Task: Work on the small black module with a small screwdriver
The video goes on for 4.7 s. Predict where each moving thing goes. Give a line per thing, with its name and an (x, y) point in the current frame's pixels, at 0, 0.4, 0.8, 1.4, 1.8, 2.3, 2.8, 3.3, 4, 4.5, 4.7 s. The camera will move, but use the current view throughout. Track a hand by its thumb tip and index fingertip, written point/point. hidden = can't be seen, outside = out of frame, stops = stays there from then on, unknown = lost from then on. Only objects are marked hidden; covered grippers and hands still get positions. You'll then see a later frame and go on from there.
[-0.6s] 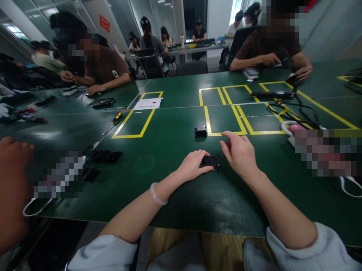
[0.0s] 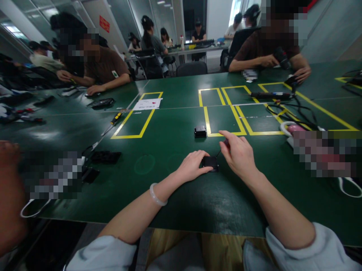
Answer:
right hand: (221, 144)/(219, 133) (222, 143)/(219, 137) (221, 144)/(219, 139) (221, 144)/(218, 139) (221, 144)/(219, 137) (222, 143)/(219, 133) (223, 142)/(219, 133) (222, 142)/(221, 132) (221, 142)/(220, 141) stops

